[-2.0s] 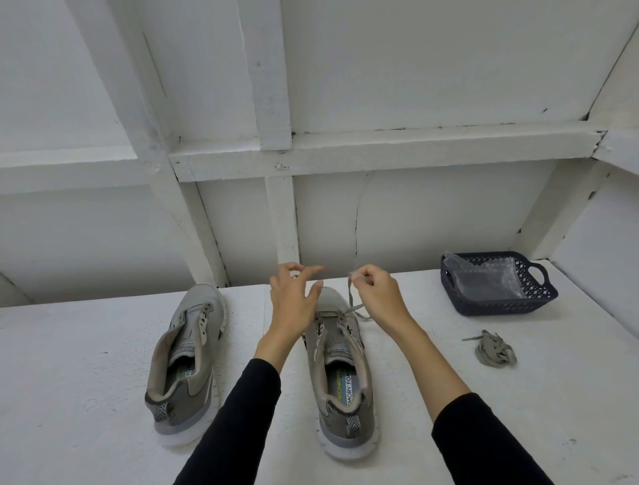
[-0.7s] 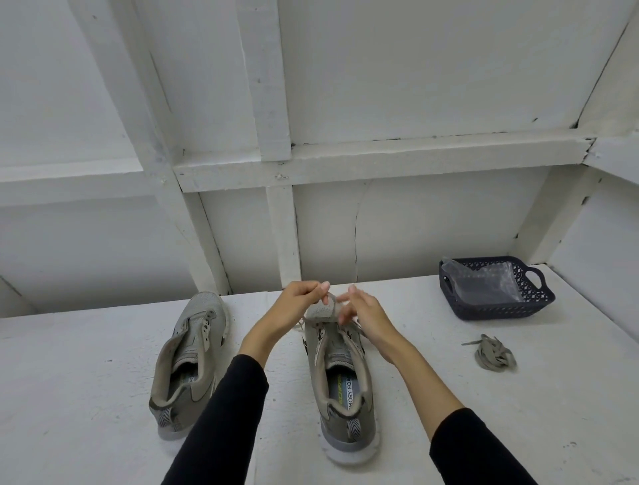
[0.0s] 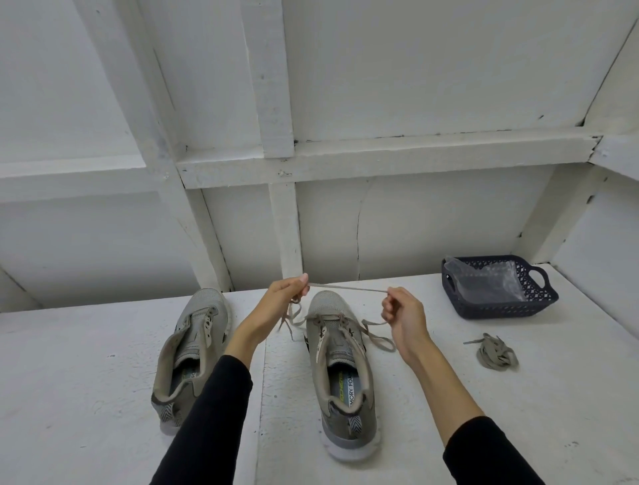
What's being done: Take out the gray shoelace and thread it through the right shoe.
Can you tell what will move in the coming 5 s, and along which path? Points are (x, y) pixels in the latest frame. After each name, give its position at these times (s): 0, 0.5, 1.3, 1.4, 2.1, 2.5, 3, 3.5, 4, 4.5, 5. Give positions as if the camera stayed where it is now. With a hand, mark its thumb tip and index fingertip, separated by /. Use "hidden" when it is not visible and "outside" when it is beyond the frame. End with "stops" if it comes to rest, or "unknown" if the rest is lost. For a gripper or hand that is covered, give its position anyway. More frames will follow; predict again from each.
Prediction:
gray shoelace: (347, 289) (343, 309) (315, 298) (314, 295) (335, 284) (351, 298) (365, 333) (348, 306) (343, 315) (340, 312) (358, 329)
left hand: (307, 274)/(302, 297) (336, 289)/(328, 317) (290, 285)/(282, 260) (284, 286)/(277, 263) (278, 275)/(277, 259) (325, 282)/(335, 274) (327, 288)/(336, 292) (334, 305)/(342, 305) (332, 305)/(337, 302) (329, 290)/(336, 284) (333, 286)/(332, 307)
right hand: (387, 292)/(392, 301) (354, 287)/(344, 291) (334, 302)/(331, 308) (334, 304)/(331, 303) (360, 287)/(353, 302) (366, 289)/(360, 286) (383, 283)/(381, 288) (354, 297)/(362, 293) (344, 313)/(355, 315) (361, 307)/(361, 308) (384, 307)/(373, 305)

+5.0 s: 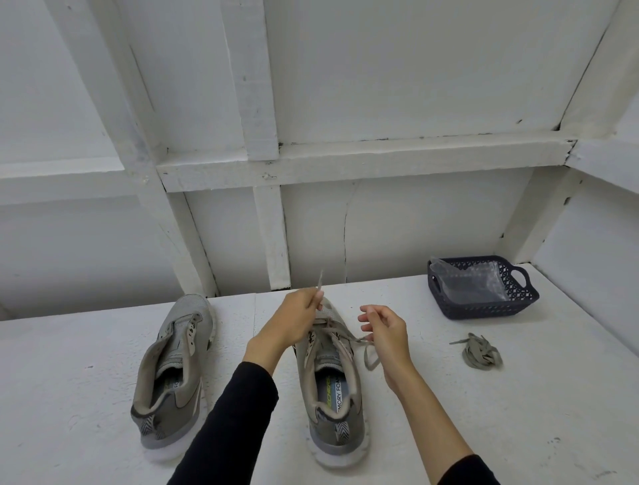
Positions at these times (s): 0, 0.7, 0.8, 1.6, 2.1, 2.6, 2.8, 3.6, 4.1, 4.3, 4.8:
gray shoelace: (344, 332) (344, 320) (344, 321) (343, 315) (343, 308) (334, 315) (341, 309) (344, 310) (344, 314) (347, 311) (347, 317)
left hand: (319, 289)/(318, 311) (330, 301)/(329, 323) (329, 306)/(329, 323) (327, 307)/(326, 325) (327, 300)/(322, 322) (330, 302)/(322, 321) (328, 300)/(319, 320) (325, 303)/(329, 322) (324, 302)/(330, 323) (318, 298)/(316, 322) (334, 282)/(327, 304)
right hand: (371, 309)/(360, 308) (353, 314)/(349, 313) (352, 312)/(350, 307) (356, 310)/(354, 310) (364, 305)/(359, 303) (343, 311)/(333, 325) (352, 299)/(343, 297) (361, 310)/(351, 309) (369, 313)/(359, 312) (381, 309)/(371, 308) (363, 285)/(350, 287)

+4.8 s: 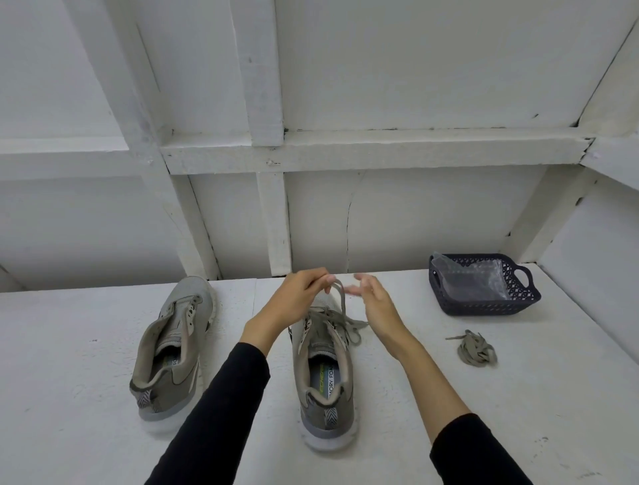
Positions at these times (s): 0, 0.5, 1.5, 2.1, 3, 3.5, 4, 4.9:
gray shoelace: (343, 308) (366, 277) (353, 328) (333, 261) (351, 257) (368, 307) (309, 258) (331, 291)
left hand: (332, 273)/(324, 295) (312, 263)/(312, 286) (339, 276)/(333, 296) (300, 302)/(310, 292) (295, 302)/(307, 295) (304, 294)/(309, 303) (270, 240)/(272, 251) (323, 278)/(331, 270)
right hand: (361, 278)/(348, 278) (421, 280)/(413, 289) (359, 266)/(346, 276) (345, 241)/(344, 261) (359, 226)/(362, 243) (402, 298)/(400, 290) (355, 270)/(349, 287) (344, 281)/(338, 279)

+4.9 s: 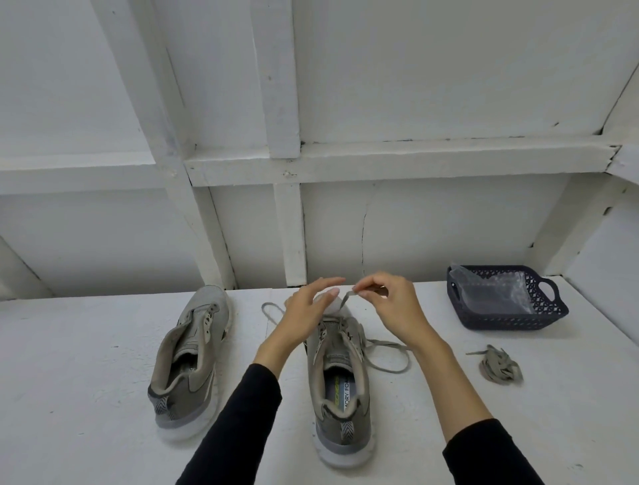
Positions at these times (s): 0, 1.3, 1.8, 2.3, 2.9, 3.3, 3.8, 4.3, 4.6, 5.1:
gray shoelace: (346, 300) (347, 299) (337, 319) (335, 320) (341, 322) (350, 316) (362, 324) (371, 318) (355, 326) (353, 322)
left hand: (338, 287)/(347, 279) (340, 291)/(346, 289) (322, 304)/(326, 308) (332, 321)/(334, 320) (338, 323)/(337, 325) (340, 322)/(343, 321) (338, 328)/(312, 304) (332, 334)/(305, 303) (332, 335)/(310, 302) (330, 334)/(306, 307)
right hand: (359, 289)/(354, 288) (352, 297)/(359, 289) (349, 318)/(348, 317) (360, 334)/(349, 344) (364, 343)/(347, 326) (351, 320)/(345, 323) (365, 285)/(365, 291) (406, 266)/(398, 275) (354, 330)/(357, 340) (355, 314)/(360, 318)

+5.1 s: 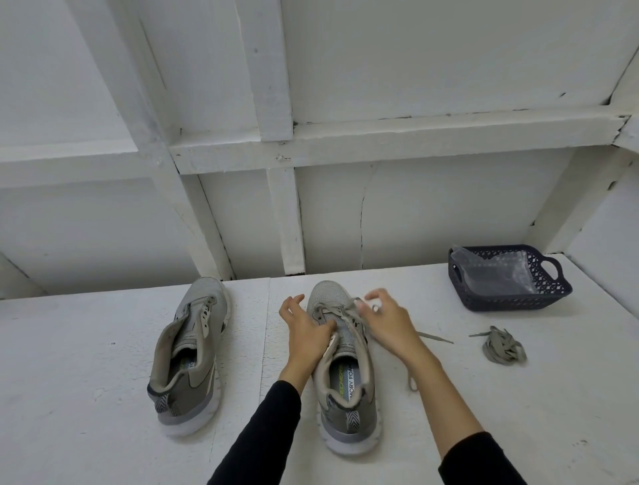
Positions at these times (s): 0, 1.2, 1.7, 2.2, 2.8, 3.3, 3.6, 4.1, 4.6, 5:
gray shoelace: (354, 310) (348, 313) (350, 315) (350, 317) (345, 316) (342, 311) (343, 311) (346, 309) (364, 313) (395, 341)
left hand: (331, 323)/(305, 296) (337, 303)/(338, 313) (334, 314)/(333, 322) (333, 315)/(333, 320) (332, 311)/(338, 310) (318, 324)/(323, 310) (314, 309)/(323, 304) (317, 310)/(320, 308) (324, 310)/(324, 309) (334, 321)/(319, 307)
right hand: (356, 302)/(361, 306) (352, 296)/(352, 321) (351, 304)/(351, 325) (347, 306)/(349, 324) (351, 307)/(350, 308) (356, 319)/(356, 318) (358, 319)/(354, 319) (357, 316)/(354, 313) (374, 341)/(369, 340) (418, 356)/(421, 351)

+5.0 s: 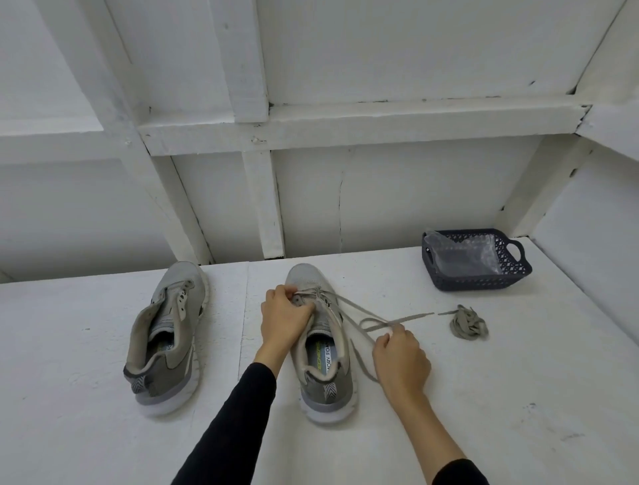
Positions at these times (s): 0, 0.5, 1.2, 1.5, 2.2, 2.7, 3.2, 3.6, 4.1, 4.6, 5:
gray shoelace: (369, 321) (384, 319) (380, 306) (375, 310) (337, 299) (356, 293) (360, 294) (359, 295) (355, 294) (305, 295) (290, 292)
gray sneaker: (323, 346) (322, 345) (323, 346) (324, 346) (324, 348) (317, 347) (312, 349) stops
left hand: (312, 303)/(297, 290) (311, 302)/(297, 291) (311, 302)/(299, 290) (311, 301)/(299, 291) (300, 296)/(293, 298) (283, 296)/(284, 298) (284, 303)/(288, 309) (281, 306)/(291, 308) (287, 297)/(290, 298) (227, 260)/(235, 260) (252, 266)/(263, 276)
right hand: (390, 334)/(394, 329) (404, 331)/(404, 312) (401, 299)/(396, 302) (395, 320)/(399, 315) (340, 280)/(329, 271) (309, 276)/(308, 287) (304, 290)/(302, 291) (304, 300)/(302, 310) (299, 295)/(292, 300) (302, 309)/(320, 296) (305, 306)/(324, 298)

